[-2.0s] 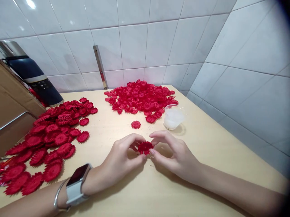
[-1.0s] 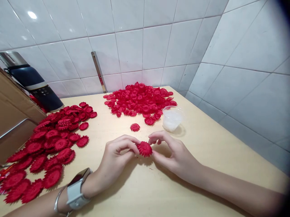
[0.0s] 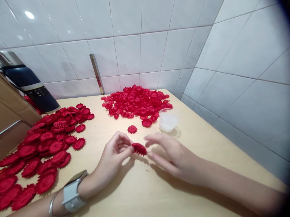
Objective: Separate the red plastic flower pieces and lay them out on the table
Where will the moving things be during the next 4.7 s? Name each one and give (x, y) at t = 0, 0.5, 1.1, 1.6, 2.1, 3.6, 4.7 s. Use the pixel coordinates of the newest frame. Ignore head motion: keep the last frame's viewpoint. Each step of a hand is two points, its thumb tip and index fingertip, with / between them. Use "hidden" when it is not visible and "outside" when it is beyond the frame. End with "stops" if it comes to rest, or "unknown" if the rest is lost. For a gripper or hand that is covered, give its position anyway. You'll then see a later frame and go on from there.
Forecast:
stack of red plastic flowers: (139, 149) (143, 148) (146, 154) (146, 154) (144, 156) (149, 164) (153, 174)
left hand: (134, 147)/(130, 145) (140, 155)/(144, 149) (146, 162)/(150, 158) (143, 159)/(146, 162) (149, 167)/(145, 166) (142, 167)/(146, 175) (123, 139)/(120, 148)
right hand: (155, 151)/(146, 144) (146, 159)/(143, 159) (145, 155)/(150, 163) (146, 157)/(150, 162) (145, 162)/(150, 169) (155, 164)/(163, 170) (161, 175)/(172, 189)

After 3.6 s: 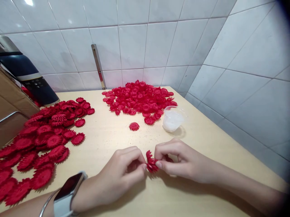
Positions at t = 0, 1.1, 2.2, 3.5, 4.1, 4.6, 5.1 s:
stack of red plastic flowers: (152, 163) (158, 176) (151, 152) (152, 151) (155, 153) (156, 150) (154, 151)
stack of red plastic flowers: hidden (122, 129) hidden (127, 152) (128, 160) stops
left hand: (145, 166)/(148, 175) (124, 136)/(121, 145) (152, 164)/(147, 171) (124, 143)/(116, 155) (153, 166)/(148, 180) (120, 113)/(118, 119) (148, 142)/(146, 149)
right hand: (159, 164)/(167, 171) (166, 177)/(179, 193) (154, 164)/(163, 170) (159, 159)/(169, 168) (155, 171)/(171, 181) (159, 148)/(172, 165) (157, 148)/(156, 151)

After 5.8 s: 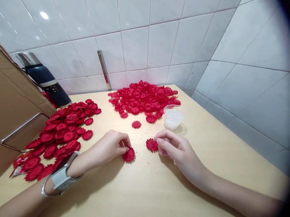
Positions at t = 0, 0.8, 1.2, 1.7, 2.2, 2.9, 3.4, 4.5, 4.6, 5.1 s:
stack of red plastic flowers: (129, 155) (143, 156) (143, 158) (144, 154) (138, 145) (127, 133) (135, 146) hidden hidden (130, 146)
red plastic flower piece: hidden hidden hidden hidden hidden (142, 178) (148, 141) (147, 152) (148, 152) (144, 156)
left hand: (128, 148)/(131, 154) (144, 166)/(145, 157) (145, 167)/(146, 158) (144, 157)/(145, 159) (129, 150)/(131, 153) (123, 137)/(128, 139) (137, 137)/(132, 150) (143, 150)/(147, 157) (143, 149)/(146, 157) (139, 156)/(144, 163)
right hand: (156, 139)/(157, 144) (145, 163)/(148, 163) (144, 159)/(147, 167) (145, 156)/(149, 161) (155, 145)/(158, 147) (157, 173)/(157, 187) (157, 147)/(155, 154) (149, 146)/(154, 153) (153, 146)/(156, 149) (142, 157)/(143, 161)

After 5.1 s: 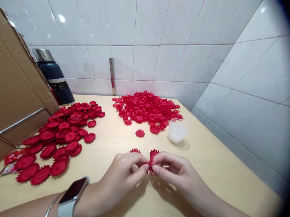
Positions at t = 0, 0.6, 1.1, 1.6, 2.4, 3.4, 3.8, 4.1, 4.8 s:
stack of red plastic flowers: (135, 152) (135, 152) (135, 152) (135, 152) (135, 152) (135, 152) (139, 155) (148, 168) (150, 170)
red plastic flower piece: (150, 168) (152, 174) (152, 176) (153, 174) (154, 171) (153, 139) stops
red plastic flower piece: hidden hidden hidden hidden (151, 167) (134, 137) stops
left hand: (147, 166)/(152, 175) (146, 176)/(150, 182) (147, 175)/(152, 183) (148, 176)/(152, 183) (146, 175)/(149, 188) (135, 155)/(140, 149) (138, 155)/(139, 159) (149, 180)/(153, 174) (148, 180)/(153, 176)
right hand: (151, 168)/(152, 172) (151, 173)/(154, 177) (150, 171)/(152, 179) (152, 170)/(154, 176) (157, 169)/(161, 173) (163, 147)/(158, 145) (156, 169)/(152, 173) (150, 172)/(150, 176) (153, 170)/(152, 178)

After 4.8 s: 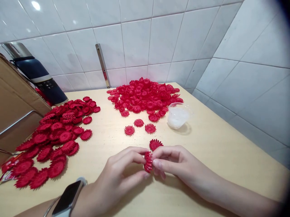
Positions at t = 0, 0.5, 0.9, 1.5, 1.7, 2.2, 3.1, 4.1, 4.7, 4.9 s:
stack of red plastic flowers: (148, 162) (149, 164) (149, 165) (148, 163) (147, 165) (148, 166) (149, 173) (143, 160) (147, 169) (147, 171)
left hand: (147, 172)/(152, 167) (148, 174)/(155, 171) (148, 175)/(154, 172) (148, 171)/(149, 170) (148, 171)/(146, 175) (149, 173)/(146, 176) (155, 185)/(153, 185) (139, 160)/(139, 168) (145, 179)/(147, 183) (142, 176)/(144, 180)
right hand: (151, 162)/(151, 170) (152, 164)/(152, 170) (153, 167)/(153, 168) (150, 174)/(150, 173) (150, 175)/(151, 177) (150, 169)/(154, 178) (155, 182)/(157, 186) (157, 159)/(164, 163) (149, 178)/(159, 182) (154, 173)/(163, 181)

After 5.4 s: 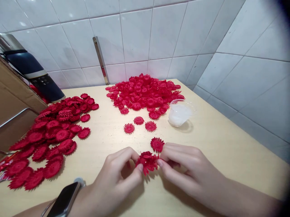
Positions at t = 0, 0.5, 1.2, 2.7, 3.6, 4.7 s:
stack of red plastic flowers: (147, 163) (146, 167) (143, 159) (153, 169) (153, 170) (150, 169)
red plastic flower piece: hidden (158, 160) (164, 134) stops
left hand: (143, 164)/(142, 175) (140, 167)/(133, 179) (138, 162)/(139, 164) (148, 172)/(156, 181) (151, 175)/(154, 182) (155, 182)/(153, 183)
right hand: (161, 159)/(170, 176) (168, 156)/(180, 168) (160, 161)/(168, 178) (149, 173)/(155, 169) (150, 175)/(156, 175) (153, 182)/(157, 188)

